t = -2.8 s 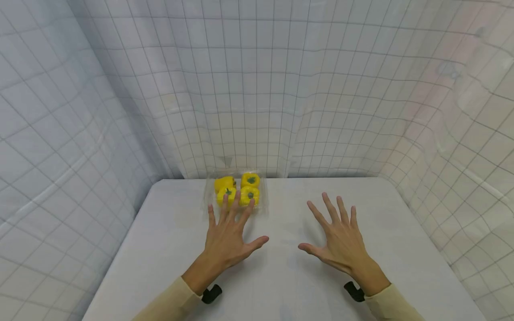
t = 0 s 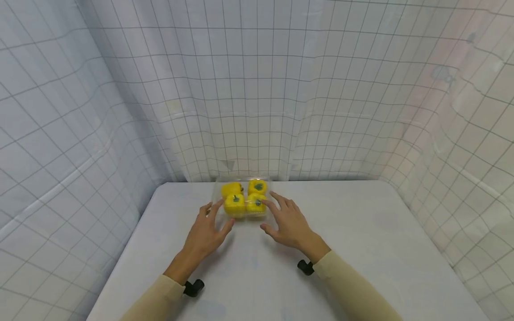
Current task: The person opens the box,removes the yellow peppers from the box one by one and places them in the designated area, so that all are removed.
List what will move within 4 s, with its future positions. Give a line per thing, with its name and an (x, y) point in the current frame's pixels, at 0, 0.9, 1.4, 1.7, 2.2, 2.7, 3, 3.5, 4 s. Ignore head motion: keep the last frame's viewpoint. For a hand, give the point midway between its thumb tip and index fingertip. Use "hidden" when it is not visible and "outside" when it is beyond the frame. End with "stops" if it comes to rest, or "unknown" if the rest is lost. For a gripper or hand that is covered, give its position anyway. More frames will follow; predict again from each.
clear plastic clamshell box: (244, 199) (255, 207) (260, 211) (263, 214) (270, 218) (275, 222) (277, 224) (283, 227) (285, 229)
yellow bell pepper: (256, 204) (269, 214) (275, 218) (278, 221) (284, 226) (289, 230) (293, 233) (299, 237) (302, 238)
left hand: (220, 210) (230, 219) (235, 223) (237, 226) (240, 231) (243, 234) (246, 237) (250, 242) (252, 245)
right hand: (253, 213) (267, 224) (274, 228) (277, 232) (286, 236) (293, 239) (297, 241) (304, 245) (307, 245)

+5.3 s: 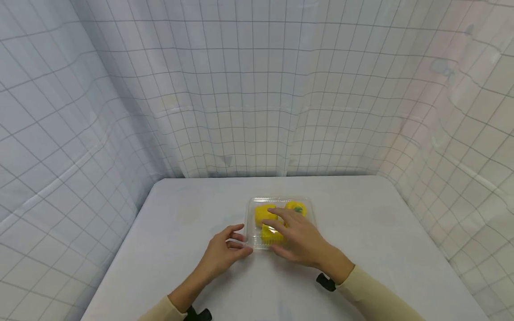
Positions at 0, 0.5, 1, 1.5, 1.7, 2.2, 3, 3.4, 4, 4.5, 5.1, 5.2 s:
right hand: (258, 235) (243, 241) (241, 246) (241, 248) (241, 247) (242, 246) (241, 240) (242, 242) (260, 238) (277, 236) (290, 235) (292, 234)

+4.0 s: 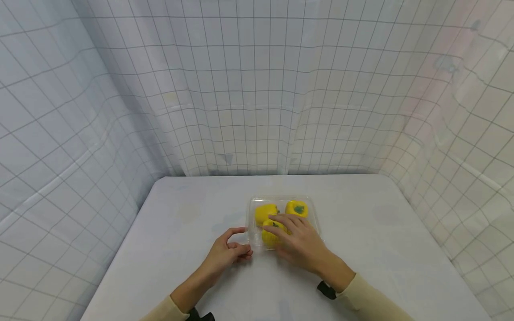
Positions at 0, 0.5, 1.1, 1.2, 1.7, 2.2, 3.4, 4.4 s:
right hand: (261, 237) (278, 235) (292, 234) (293, 233) (295, 232) (303, 223) (309, 186) (302, 175)

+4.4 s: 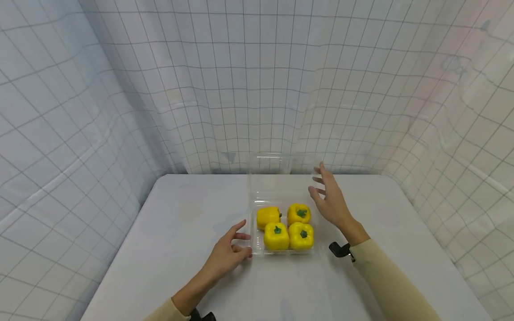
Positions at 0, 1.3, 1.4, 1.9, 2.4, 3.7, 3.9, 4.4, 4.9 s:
left hand: (242, 234) (247, 232) (247, 232) (247, 233) (247, 232) (251, 230) stops
right hand: (306, 175) (298, 185) (298, 186) (298, 191) (299, 193) (297, 198) (295, 201) (289, 217) (284, 231)

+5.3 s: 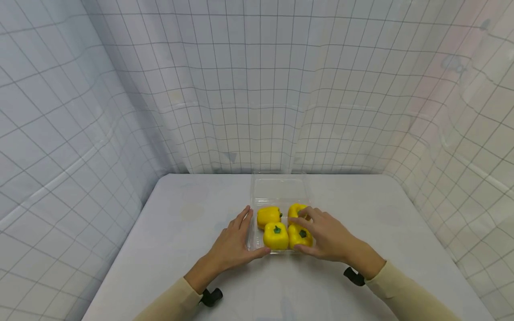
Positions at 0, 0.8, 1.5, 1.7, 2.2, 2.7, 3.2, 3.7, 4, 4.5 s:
yellow bell pepper: (300, 235) (301, 235) (303, 234) (304, 232) (311, 222) (322, 209) (331, 202) (337, 203) (337, 207) (336, 209)
right hand: (283, 234) (284, 236) (286, 234) (288, 230) (298, 219) (310, 206) (319, 198) (324, 199) (325, 202) (323, 204)

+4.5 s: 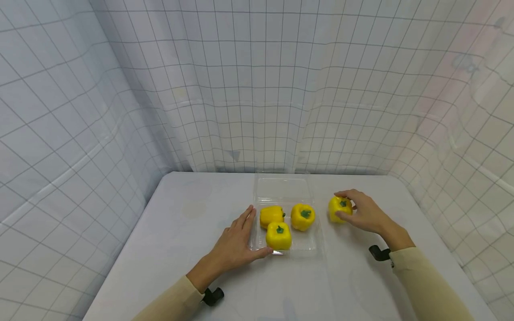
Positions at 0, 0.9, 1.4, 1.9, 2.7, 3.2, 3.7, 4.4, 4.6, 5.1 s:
right hand: (327, 204) (325, 204) (326, 204) (324, 203) (315, 203) (307, 209) (297, 218) (279, 228) (275, 230) (266, 233)

